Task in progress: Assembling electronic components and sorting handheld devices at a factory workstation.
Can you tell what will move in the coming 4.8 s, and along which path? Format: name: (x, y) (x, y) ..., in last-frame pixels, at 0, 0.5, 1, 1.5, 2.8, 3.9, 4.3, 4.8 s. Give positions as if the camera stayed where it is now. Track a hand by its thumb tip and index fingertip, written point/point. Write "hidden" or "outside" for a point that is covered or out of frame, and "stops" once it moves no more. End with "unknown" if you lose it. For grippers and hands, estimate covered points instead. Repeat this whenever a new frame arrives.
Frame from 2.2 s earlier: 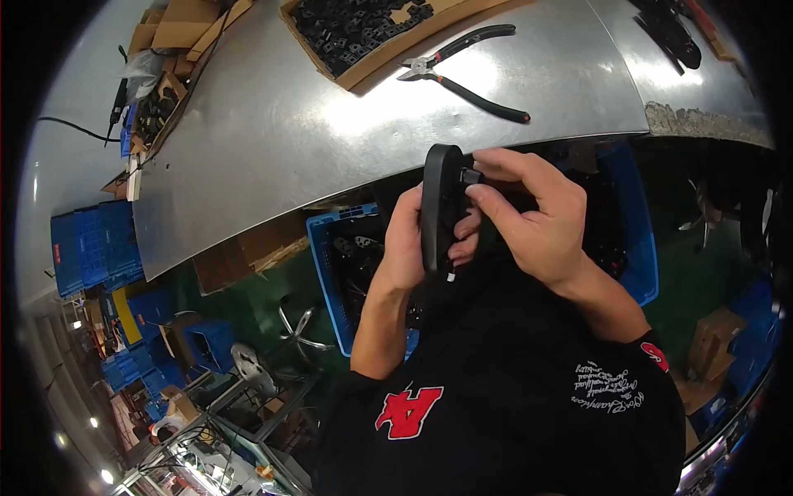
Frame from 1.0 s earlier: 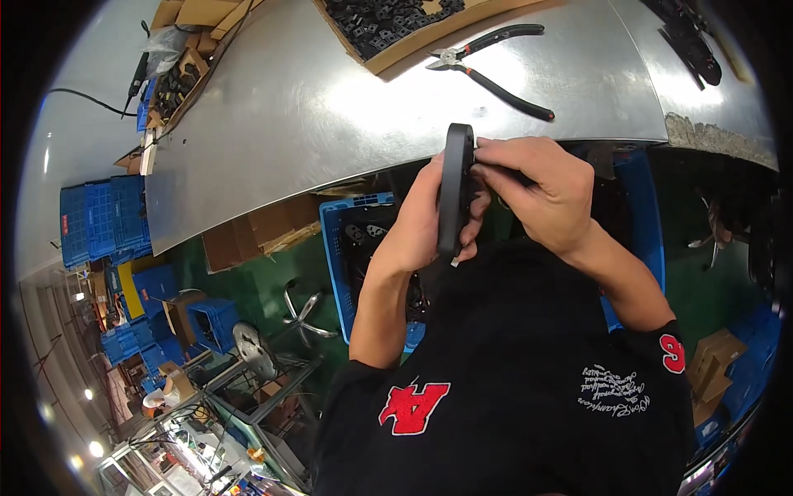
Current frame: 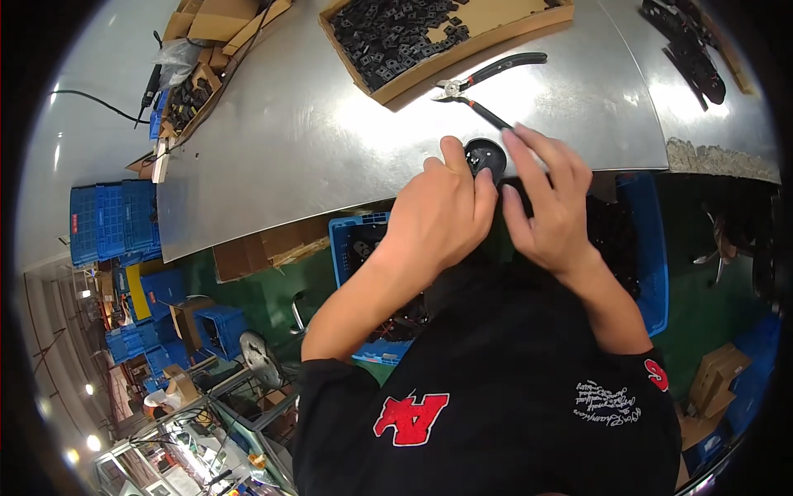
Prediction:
black oval plastic housing with red wire: (481, 167) (462, 166) (473, 164) (481, 161) (483, 168) (448, 164) (441, 151) (442, 162)
cutting pliers with black and orange handles: (473, 91) (473, 91) (473, 91) (473, 91) (473, 91) (501, 106) (509, 67) (557, 87)
left hand: (485, 179)/(455, 172) (457, 142)/(430, 161) (466, 146)/(436, 166) (471, 145)/(441, 160) (473, 145)/(442, 165) (437, 143)/(408, 165) (432, 129)/(406, 153) (432, 136)/(404, 160)
right hand: (516, 187)/(516, 136) (490, 180)/(484, 144) (464, 31)/(460, 23) outside (507, 161)/(484, 144) (560, 130)/(566, 127) (495, 69)/(569, 45) (555, 7)/(526, 25)

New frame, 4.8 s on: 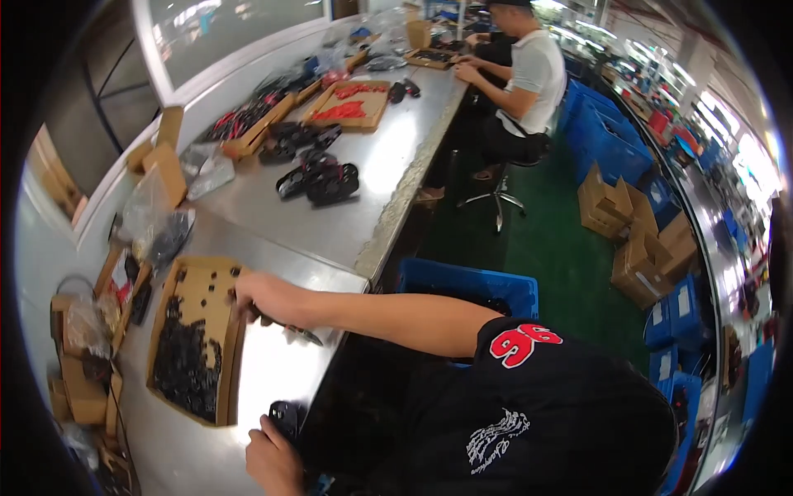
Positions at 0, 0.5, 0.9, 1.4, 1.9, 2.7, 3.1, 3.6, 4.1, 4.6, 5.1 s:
black oval plastic housing with red wire: (286, 422) (300, 402) (305, 403) (301, 392) stops
cutting pliers with black and orange handles: (283, 322) (251, 388) (239, 428) (251, 417) (243, 440) (249, 450) (255, 440) (243, 433) (260, 403) (260, 401) (257, 429)
left hand: (264, 415)/(271, 439) (282, 399)/(282, 427) (286, 398)/(286, 428) (288, 415)/(284, 416) (292, 415)/(292, 415) (292, 410)/(294, 407) (292, 411)/(294, 408) (282, 411)/(286, 410) (276, 410)/(272, 411) (272, 409)/(276, 410) (279, 411)/(267, 405)
right hand: (235, 287)/(236, 311) (230, 316)/(236, 346) (230, 396)/(248, 406) (223, 364)/(215, 395) (229, 419)/(194, 422) (231, 470)/(199, 428) (248, 426)/(258, 426) (183, 406)/(237, 427) (230, 333)/(202, 390) (238, 339)/(207, 388) (262, 397)/(222, 417)

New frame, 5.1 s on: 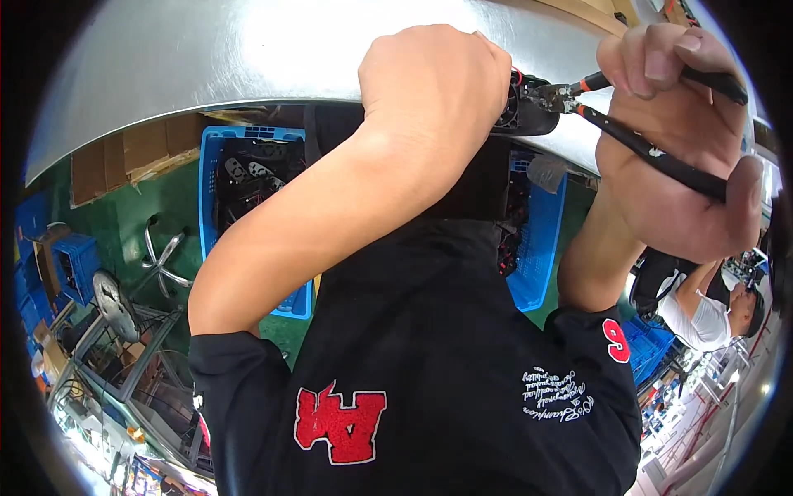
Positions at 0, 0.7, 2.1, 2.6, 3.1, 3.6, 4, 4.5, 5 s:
black oval plastic housing with red wire: (520, 107) (521, 102) (500, 105) (513, 108) (520, 107) (520, 104) (528, 105) (538, 106) (535, 112)
cutting pliers with black and orange handles: (595, 99) (598, 109) (684, 79) (643, 64) (619, 71) outside (550, 51) (517, 58) (539, 60)
left hand: (455, 71)/(455, 49) (448, 84)/(453, 83) (442, 75)/(444, 69) (447, 78)/(454, 63) (457, 73)/(459, 55) (451, 75)/(453, 63) (461, 83)/(464, 85) (461, 86)/(469, 83) (458, 95)/(466, 85)
right hand: (743, 238)/(683, 64) (682, 160)/(529, 64) (746, 190)/(691, 15) (737, 246)/(716, 53) (730, 273)/(732, 81) (652, 336)/(679, 44) (724, 205)/(687, 47) (723, 229)/(682, 86) (723, 242)/(693, 142)

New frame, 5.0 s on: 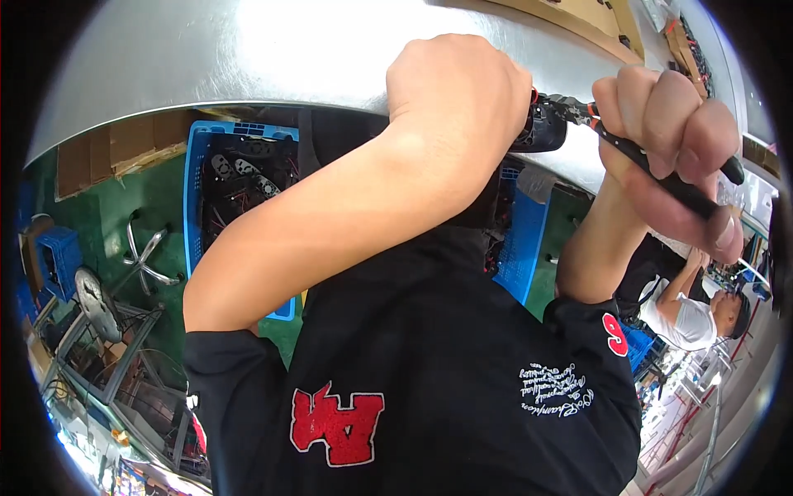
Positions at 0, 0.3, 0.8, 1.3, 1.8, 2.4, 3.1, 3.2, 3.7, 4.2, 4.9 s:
black oval plastic housing with red wire: (537, 126) (531, 122) (530, 125) (540, 128) (546, 124) (525, 130) (544, 151) (562, 160) (588, 165) (682, 154) (679, 156)
cutting pliers with black and orange handles: (603, 120) (631, 114) (608, 119) (590, 111) (591, 85) (639, 129) (561, 52) stops
left hand: (462, 105)/(470, 96) (473, 93)/(467, 83) (472, 82)/(467, 75) (488, 80)/(468, 102) (476, 98)/(474, 94) (492, 84)/(453, 101) (537, 101)/(490, 117) (550, 118)/(510, 127) (544, 160)/(517, 158) (389, 87)/(367, 60) (398, 121)/(386, 98)
right hand: (711, 265)/(691, 174) (714, 279)/(703, 175) (731, 253)/(721, 80) (753, 212)/(707, 61) (738, 101)/(664, 23) (717, 200)/(710, 148) (625, 139)/(630, 126) (622, 165)/(611, 143) (627, 149)/(606, 137) (677, 124)/(692, 134) outside

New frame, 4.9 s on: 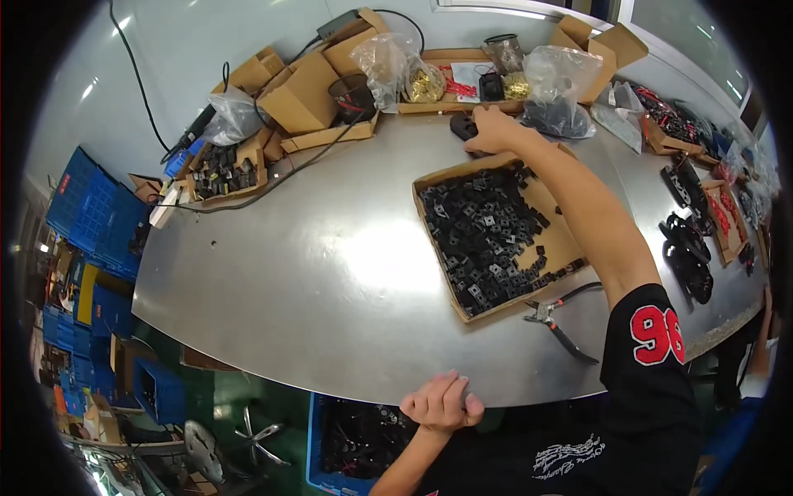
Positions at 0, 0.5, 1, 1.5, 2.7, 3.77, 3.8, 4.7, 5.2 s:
black oval plastic housing with red wire: (467, 126) (530, 98) (543, 428) (431, 402) (457, 378) (460, 381) (460, 382) (460, 380) (477, 366)
black rectangular plastic device: (492, 87) (492, 87) (492, 87) (492, 87) (492, 87) (509, 59) (509, 60) (466, 72) (466, 72)
left hand: (471, 392)/(462, 378) (479, 381)/(469, 371) (553, 424)/(540, 399) (464, 402)/(442, 374) (457, 369)/(442, 342) (462, 375)/(452, 355) (462, 374)/(452, 355) (461, 368)/(451, 353) (482, 365)/(465, 336)
right hand: (470, 148)/(483, 120) (527, 90)/(525, 93) (552, 403)/(530, 393) (505, 392)/(501, 371) (502, 106)/(514, 104) (528, 59)/(493, 53) (527, 59)/(491, 53) (514, 59)/(503, 70) (538, 362)/(523, 325)

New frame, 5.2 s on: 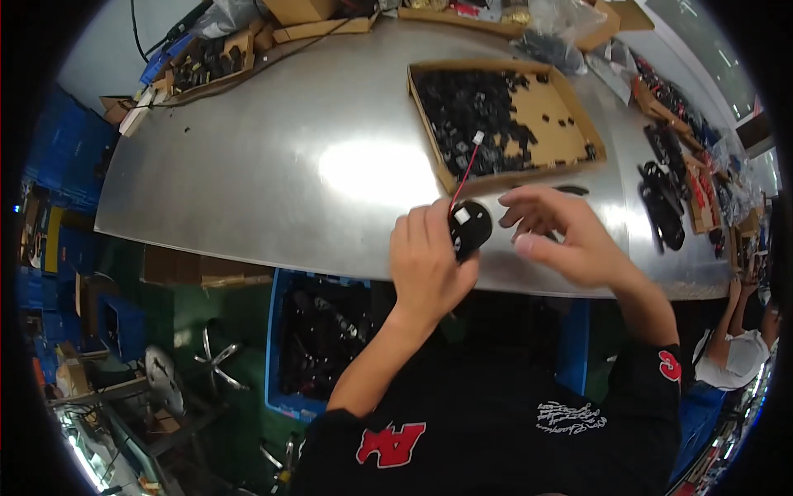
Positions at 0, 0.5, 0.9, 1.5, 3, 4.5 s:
black oval plastic housing with red wire: (463, 231) (499, 316) (493, 308) (450, 304) (467, 306) (500, 274)
small black plastic clip: (543, 78) (543, 78) (543, 78) (534, 78) (499, 302) hidden
left hand: (462, 244)/(448, 205) (517, 325)/(556, 301) (486, 316)/(502, 271) (460, 311)/(457, 272) (483, 329)/(490, 305) (468, 289)/(477, 268)
right hand: (524, 236)/(509, 198) (522, 298)/(521, 277) (521, 290)/(510, 279) (541, 84)/(537, 73) (495, 309)/(493, 295) (527, 290)/(539, 257)

